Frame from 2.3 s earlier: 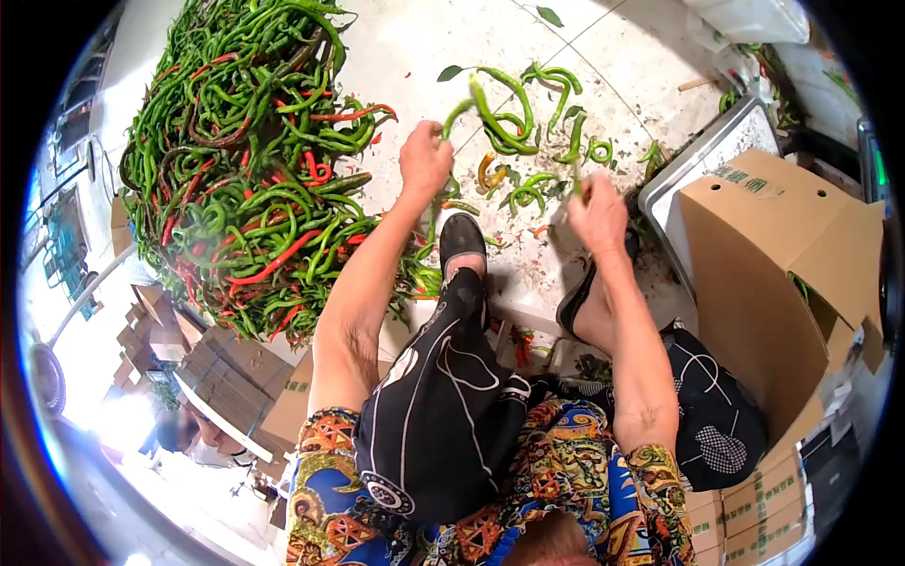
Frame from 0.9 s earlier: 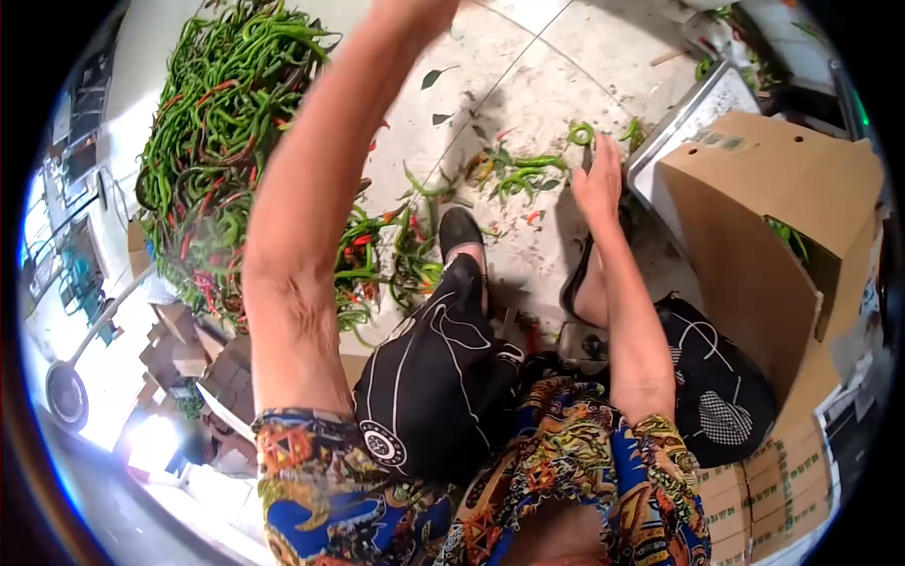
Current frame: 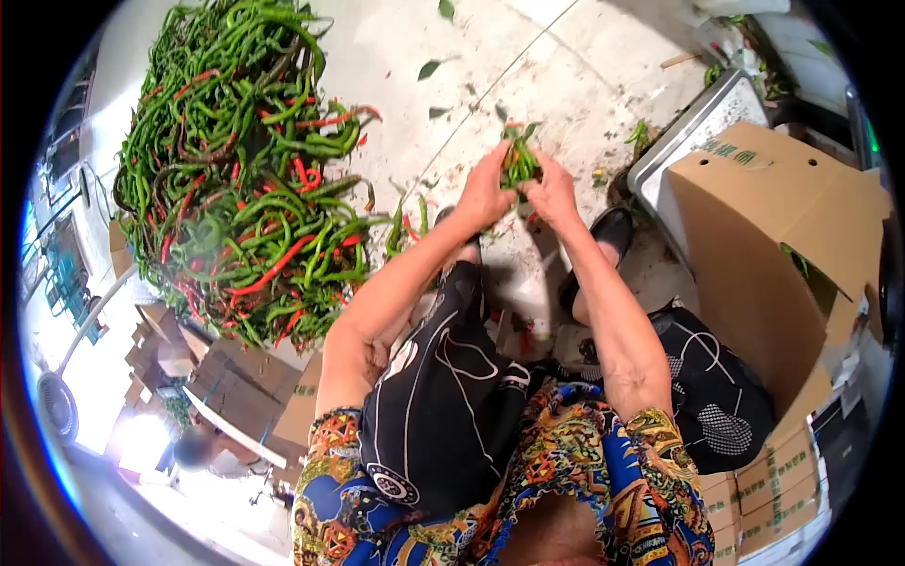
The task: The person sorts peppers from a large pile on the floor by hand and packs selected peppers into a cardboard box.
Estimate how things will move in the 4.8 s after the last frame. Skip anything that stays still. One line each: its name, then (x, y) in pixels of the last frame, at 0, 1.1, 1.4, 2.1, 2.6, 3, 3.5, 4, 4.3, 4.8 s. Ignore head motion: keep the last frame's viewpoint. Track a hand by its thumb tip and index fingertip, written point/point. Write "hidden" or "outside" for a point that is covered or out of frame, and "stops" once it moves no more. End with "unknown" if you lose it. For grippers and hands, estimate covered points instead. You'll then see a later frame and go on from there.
small heap of mixed peppers: hidden (295, 281) (295, 281) (320, 236) (383, 169) (400, 146) (395, 133) (417, 142) stops
left hand: (512, 187)/(508, 141) (319, 343)/(314, 331) (287, 288)/(277, 277) (317, 250)/(316, 252) (396, 192)/(390, 169) (407, 301)/(389, 301) (416, 164)/(414, 152) (385, 247)/(377, 223) (367, 225)/(359, 210) (413, 364)/(414, 352)
right hand: (526, 182)/(524, 152) (512, 231)/(513, 220) (520, 243)/(521, 232) (514, 231)/(512, 224) (530, 228)/(527, 221) (545, 243)/(542, 231) (535, 249)/(534, 238) (521, 266)/(525, 243) (490, 301)/(489, 282) (581, 466)/(590, 439)

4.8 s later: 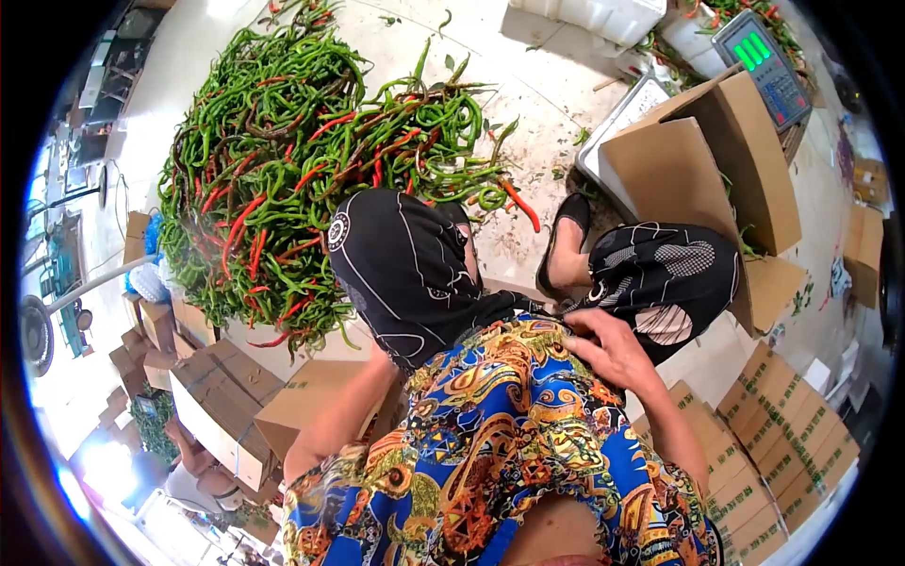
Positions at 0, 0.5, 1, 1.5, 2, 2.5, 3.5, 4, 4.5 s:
bunch of red and green peppers: (519, 202) (519, 202) (519, 202) (519, 202) (519, 202) (519, 202) (510, 191) (529, 244) (524, 104)
left hand: (408, 321)/(409, 313) (493, 352)/(500, 335) (493, 379)/(515, 355) (477, 407)/(485, 387) (487, 396)/(494, 375) (480, 386)/(491, 362) (352, 295)/(359, 291) (392, 143)/(393, 133) (397, 138)/(397, 131)
right hand: (571, 342)/(575, 323) (610, 419)/(599, 421) (586, 388)/(589, 372) (599, 412)/(596, 410) (599, 400)/(591, 383) (577, 383)/(577, 365) (516, 210)/(523, 199) (527, 245)/(536, 243) (514, 123)/(520, 122)

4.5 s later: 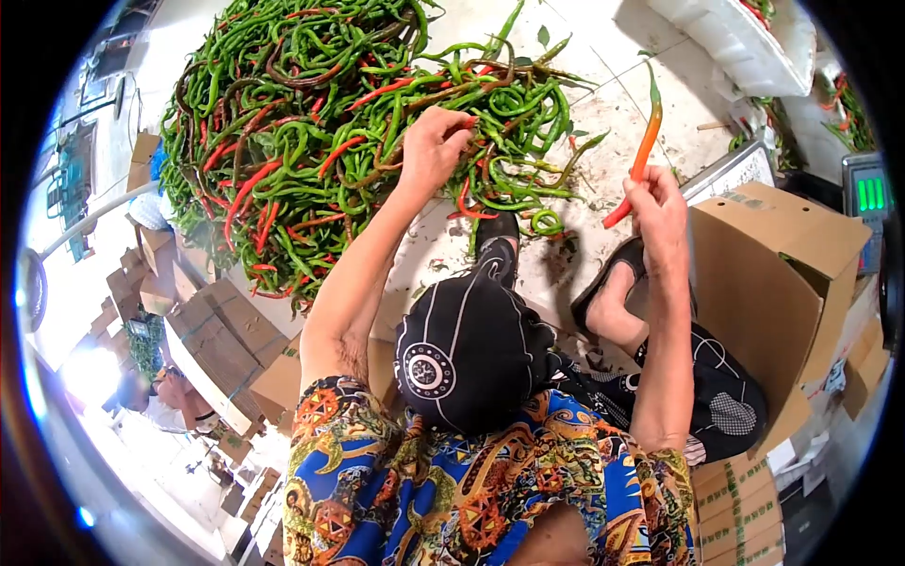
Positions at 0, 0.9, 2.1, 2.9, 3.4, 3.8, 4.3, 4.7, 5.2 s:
bunch of red and green peppers: (643, 153) (568, 237) (587, 230) (590, 234) (593, 232) (590, 228) (586, 226) (620, 218) (615, 228)
left hand: (467, 133)/(468, 124) (550, 192)/(559, 191) (557, 209)/(558, 199) (471, 177)/(462, 170) (461, 234)/(450, 229) (472, 173)/(468, 169) (554, 270)/(545, 258) (507, 251)/(510, 251) (474, 193)/(476, 188)
right hand: (629, 179)/(632, 177) (572, 249)/(557, 222) (579, 230)/(571, 218) (579, 224)/(580, 220) (583, 222)/(584, 221) (578, 224)/(580, 222) (566, 224)/(563, 214) (605, 208)/(606, 201) (603, 217)/(600, 212)

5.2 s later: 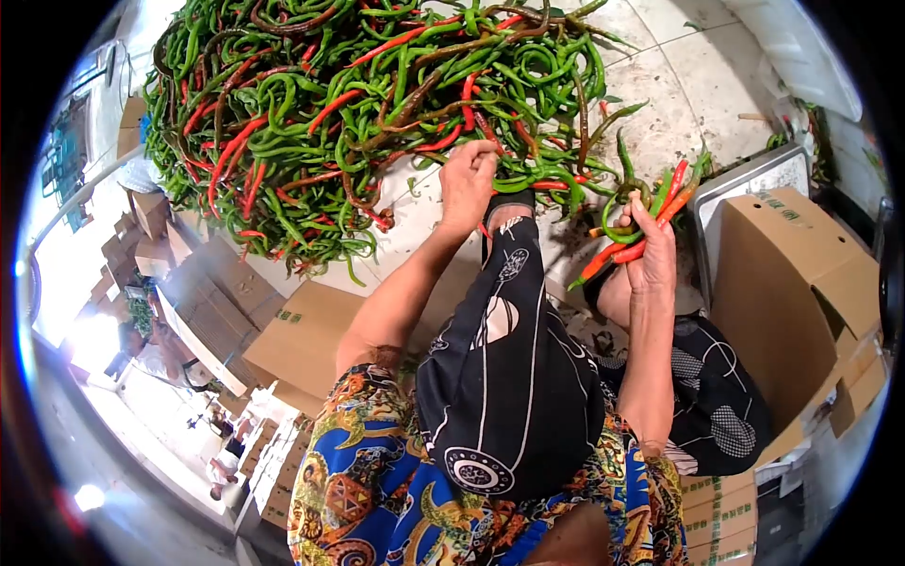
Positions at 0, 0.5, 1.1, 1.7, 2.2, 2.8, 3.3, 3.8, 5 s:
bunch of red and green peppers: (648, 215) (637, 217) (633, 212) (621, 201) (620, 195) (620, 205) (629, 198) (667, 188) hidden
long orange-red pepper: hidden hidden hidden hidden hidden (425, 129) (424, 126) (566, 129) hidden
left hand: (491, 157)/(492, 150) (496, 140)/(483, 114) (490, 122)/(488, 120) (574, 233)/(587, 220) (424, 82)/(406, 37) (464, 208)/(468, 194) (425, 102)/(418, 91) (521, 19)/(533, 8) unknown
right hand: (637, 202)/(633, 194) (623, 204)/(622, 198) (619, 203)/(616, 200) (615, 206)/(612, 194) (603, 203)/(605, 196) (607, 204)/(609, 198) (611, 202)/(615, 188) (638, 195)/(639, 161) (604, 238)/(606, 226)

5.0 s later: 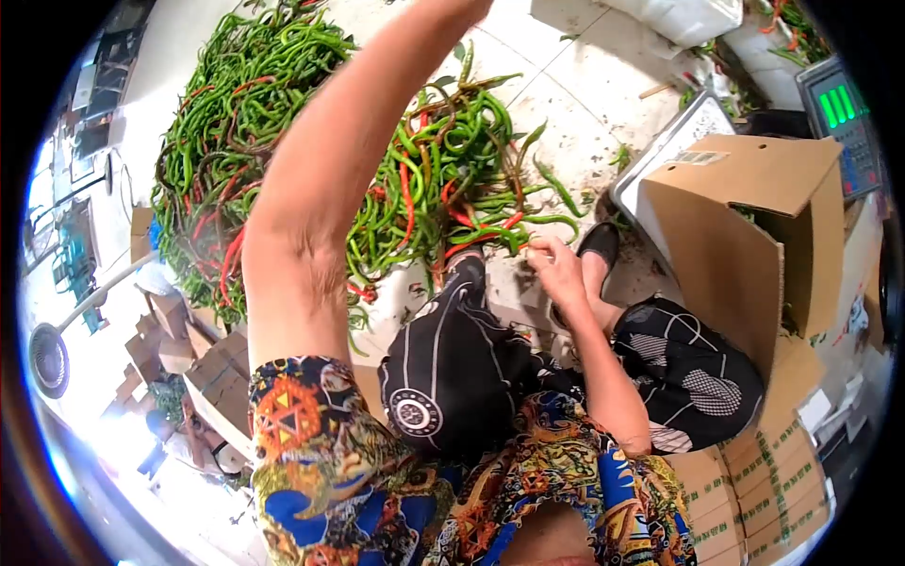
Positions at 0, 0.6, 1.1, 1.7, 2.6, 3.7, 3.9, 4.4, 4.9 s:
bunch of brownish and red peppers: hidden (515, 181) (482, 176) (542, 126) (569, 208) (564, 202) (568, 191) (563, 220) (559, 207)
left hand: outside (424, 164)/(424, 148) (462, 97)/(467, 84) (436, 122)/(452, 112) (438, 102)/(436, 91) (479, 128)/(496, 134) (543, 224)/(542, 210) (456, 159)/(458, 149) (532, 218)/(535, 208)
right hand: (532, 255)/(533, 244) (523, 212)/(538, 191) (479, 206)/(488, 195) (554, 161)/(532, 149) (562, 205)/(556, 198) (560, 195)/(551, 194) (551, 194)/(549, 192) (561, 200)/(567, 202) (552, 201)/(555, 197)

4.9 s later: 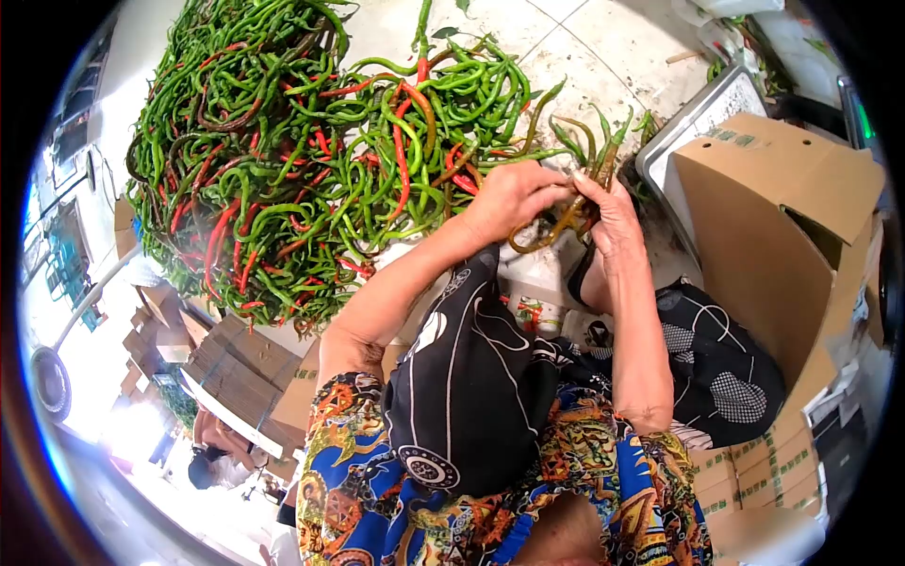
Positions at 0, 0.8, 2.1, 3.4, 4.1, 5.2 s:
bunch of brownish and red peppers: (587, 181) (591, 174) (554, 177) (632, 247) (607, 238) (589, 227)
left hand: (557, 193)/(560, 182) (574, 205)/(568, 203) (530, 216)/(528, 212) outside (407, 49)/(405, 49) (442, 76)/(421, 78)
right hand: (580, 174)/(581, 167) (581, 179)/(585, 169) (539, 184)/(541, 170) (617, 249)/(626, 241) (596, 233)/(609, 222) (577, 230)/(594, 225)

